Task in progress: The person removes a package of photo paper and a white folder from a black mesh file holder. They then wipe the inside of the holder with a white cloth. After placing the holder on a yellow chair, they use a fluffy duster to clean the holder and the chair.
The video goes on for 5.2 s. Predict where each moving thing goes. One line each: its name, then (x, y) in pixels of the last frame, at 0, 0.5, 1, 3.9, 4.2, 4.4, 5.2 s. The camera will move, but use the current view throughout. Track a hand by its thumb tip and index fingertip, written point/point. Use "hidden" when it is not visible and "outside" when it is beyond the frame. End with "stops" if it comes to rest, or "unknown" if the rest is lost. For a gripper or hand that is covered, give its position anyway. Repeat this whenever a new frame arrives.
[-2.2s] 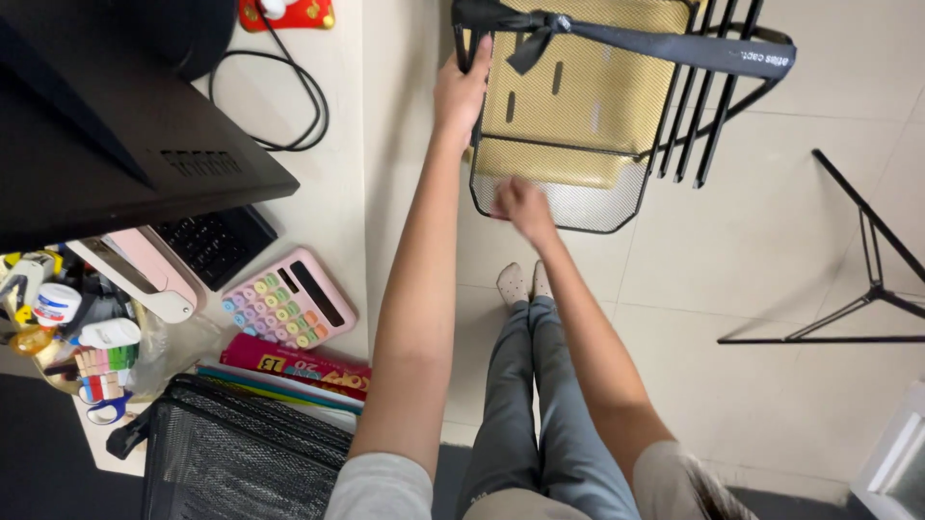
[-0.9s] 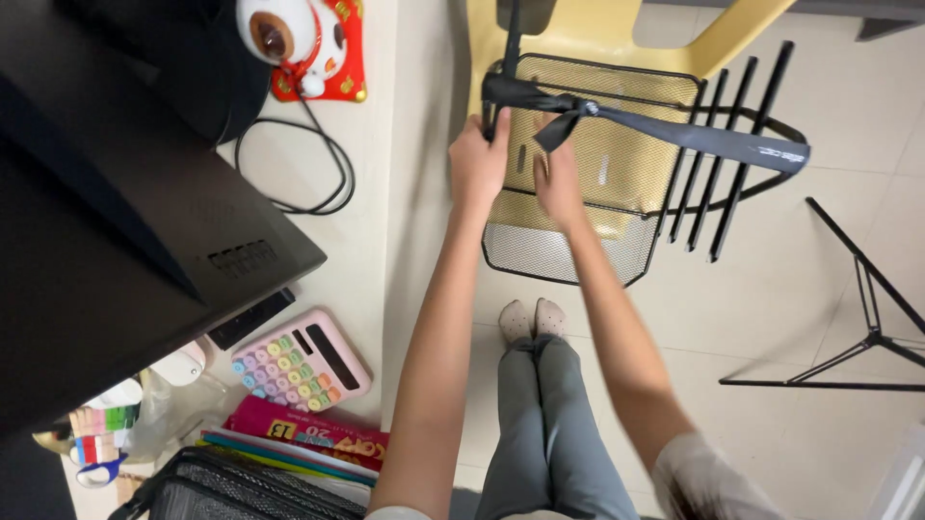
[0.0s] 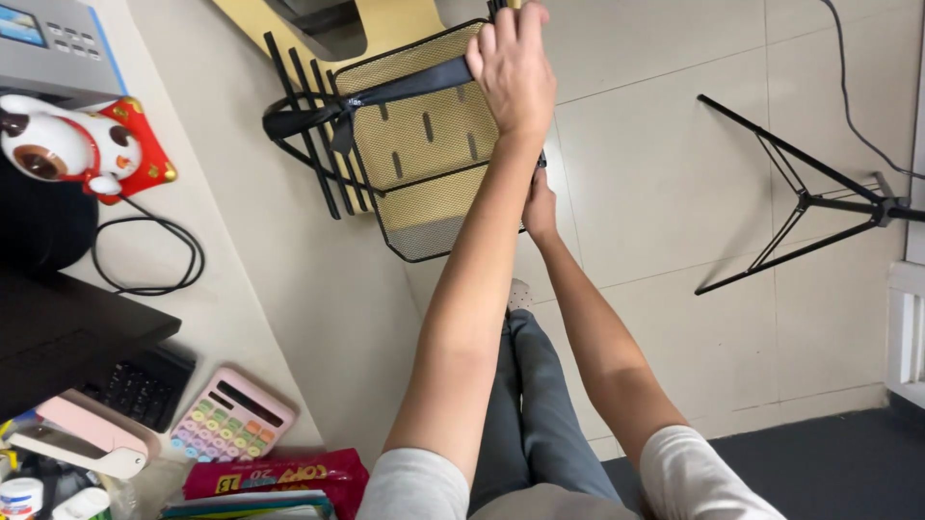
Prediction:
black mesh tray: (441, 142) (444, 148) (447, 149) (456, 155) (463, 155) (466, 167) (456, 172)
black metal tray rack with strap: (405, 104) (413, 101) (420, 103) (428, 106) (431, 108) (434, 109) (405, 125)
left hand: (536, 43)/(541, 7) (523, 34)/(538, 14) (559, 43)/(528, 1) (544, 6)/outside unknown
right hand: (522, 180)/(527, 174) (530, 179)/(536, 187) (537, 179)/(537, 183) (541, 161)/(553, 176) (549, 174)/(558, 163) (506, 203)/(502, 184) (288, 147)/(292, 145)

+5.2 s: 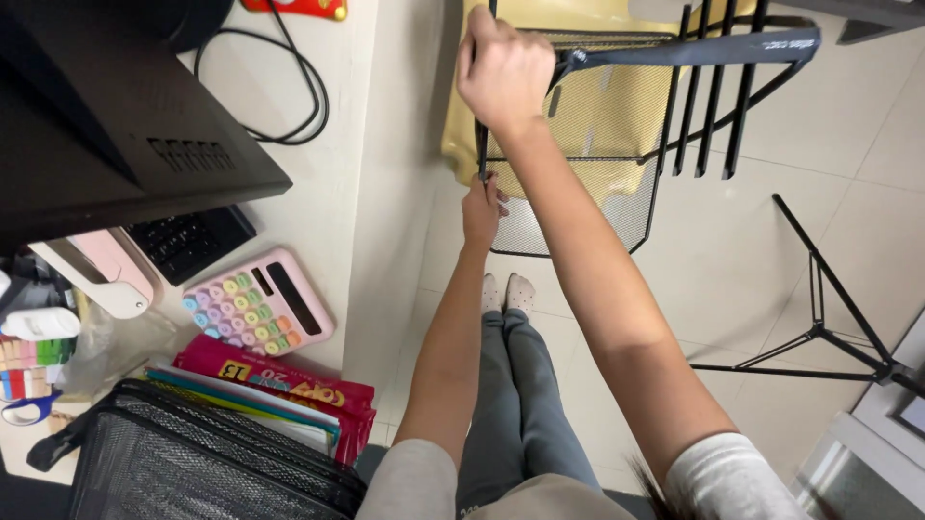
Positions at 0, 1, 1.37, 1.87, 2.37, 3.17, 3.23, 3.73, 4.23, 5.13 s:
black mesh tray: (574, 147) (569, 156) (596, 153) (594, 147) (593, 113) (572, 119) (569, 120) (569, 115) (575, 121) (568, 134)
black metal tray rack with strap: (622, 75) (619, 83) (640, 76) (664, 81) (647, 62) (621, 36) (632, 33) (604, 29) (583, 34) (629, 42)
left hand: (495, 177)/(496, 178) (485, 186)/(485, 189) (474, 211)/(464, 198) (835, 92)/(860, 36) unknown
right hand: (471, 34)/(479, 34) (462, 29)/(463, 23) (478, 71)/(495, 25) (662, 196)/(652, 203) (654, 162)/(640, 181) (639, 168)/(632, 182) (637, 167)/(630, 182) (629, 167)/(623, 178) (636, 169)/(626, 186) (442, 3)/outside

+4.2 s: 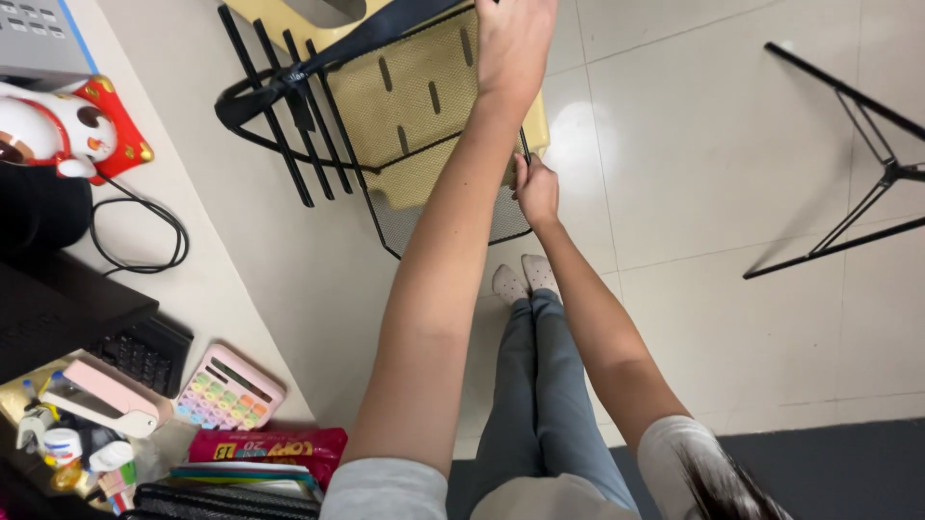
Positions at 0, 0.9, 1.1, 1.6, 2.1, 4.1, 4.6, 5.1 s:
black mesh tray: (434, 137) (439, 149) (434, 155) (427, 160) (429, 163) (454, 162) (451, 184) (444, 186)
black metal tray rack with strap: (376, 72) (403, 65) (395, 78) (395, 75) (395, 73) hidden (368, 106) (385, 113)
left hand: (512, 10)/(523, 13) (370, 200)/(365, 205) (364, 198)/(371, 202) (360, 205)/(370, 210) (361, 209)/(370, 212) unknown
right hand: (516, 151)/(520, 169) (228, 120)/(203, 97) (247, 119)/(208, 104) unknown

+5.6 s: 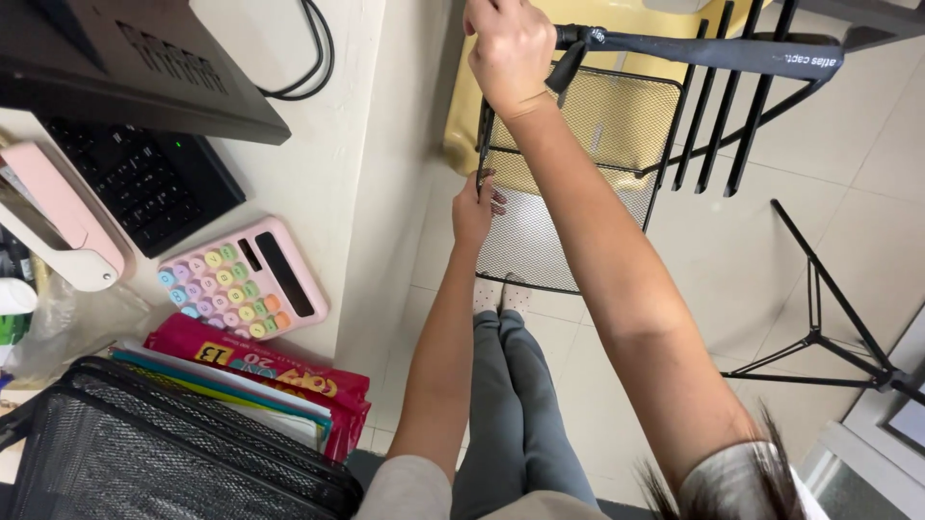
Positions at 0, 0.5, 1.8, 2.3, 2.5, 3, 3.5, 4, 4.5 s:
black mesh tray: (569, 181) (571, 180) (576, 163) (586, 168) (582, 166) (633, 191) (574, 181) (571, 191) (569, 192)
black metal tray rack with strap: (636, 79) (641, 72) (636, 64) (622, 59) (617, 57) (672, 76) (647, 67) (649, 75) (639, 68)
left hand: (492, 173)/(493, 173) (488, 178)/(483, 168) (806, 57)/(851, 30) unknown
right hand: (490, 22)/(477, 22) (478, 20)/outside (662, 196)/(658, 201) (669, 198)/(664, 204) (668, 197)/(662, 204) (649, 209)/(653, 194) (497, 23)/outside (498, 13)/outside (487, 9)/outside

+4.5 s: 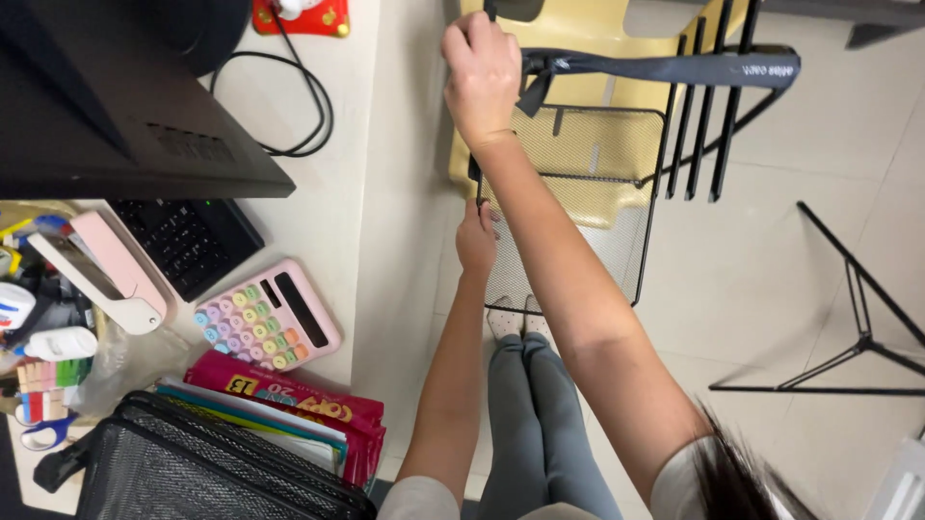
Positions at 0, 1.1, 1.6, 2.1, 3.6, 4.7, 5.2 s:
black mesh tray: (567, 212) (572, 199) (575, 201) (604, 204) (571, 206) (590, 224) (593, 193)
black metal tray rack with strap: (614, 94) (597, 84) (598, 81) hidden (628, 78) (680, 96) (640, 69)
left hand: (486, 205)/(485, 208) (796, 67)/(799, 57) (788, 47)/(789, 55) unknown
right hand: (462, 55)/(452, 44) (647, 221)/(639, 233) (652, 225)/(643, 236) (671, 244)/(690, 229) (474, 27)/(471, 31) (684, 238)/(692, 230) (661, 196)/(673, 193)

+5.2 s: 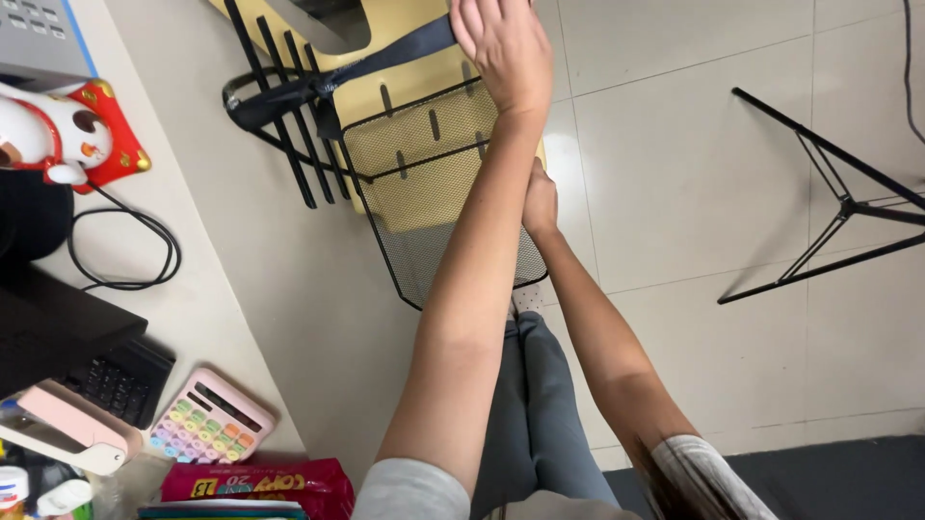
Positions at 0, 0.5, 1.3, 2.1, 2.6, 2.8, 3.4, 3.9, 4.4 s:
black mesh tray: (448, 191) (452, 197) (452, 214) (469, 234) (465, 304) (462, 325) (418, 417) outside outside
black metal tray rack with strap: (387, 87) (393, 86) (359, 103) (422, 82) (423, 97) stops
left hand: (523, 2)/outside (517, 1)/outside (371, 229)/(360, 224) (394, 245)/(400, 243) (393, 309)/(398, 307) (387, 333)/(393, 329) (307, 500)/(294, 472) outside outside
right hand: (508, 170)/(524, 160) (529, 173)/(533, 183) (281, 188)/(260, 150) (258, 97)/(232, 92) unknown

